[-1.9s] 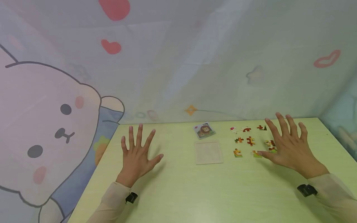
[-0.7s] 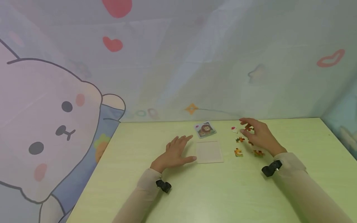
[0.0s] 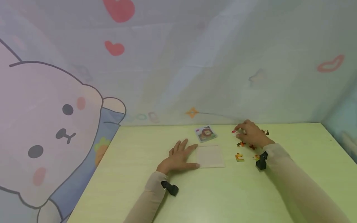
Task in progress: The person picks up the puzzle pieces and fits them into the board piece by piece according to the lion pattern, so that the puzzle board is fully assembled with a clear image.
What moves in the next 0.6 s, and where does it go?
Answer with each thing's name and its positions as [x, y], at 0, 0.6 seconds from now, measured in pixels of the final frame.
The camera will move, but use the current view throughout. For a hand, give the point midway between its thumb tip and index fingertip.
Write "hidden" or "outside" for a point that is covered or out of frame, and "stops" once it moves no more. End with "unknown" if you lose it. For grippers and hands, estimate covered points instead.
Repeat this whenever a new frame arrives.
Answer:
white puzzle piece with pink heart: [235, 132] [222, 135]
right hand: [230, 132] [221, 133]

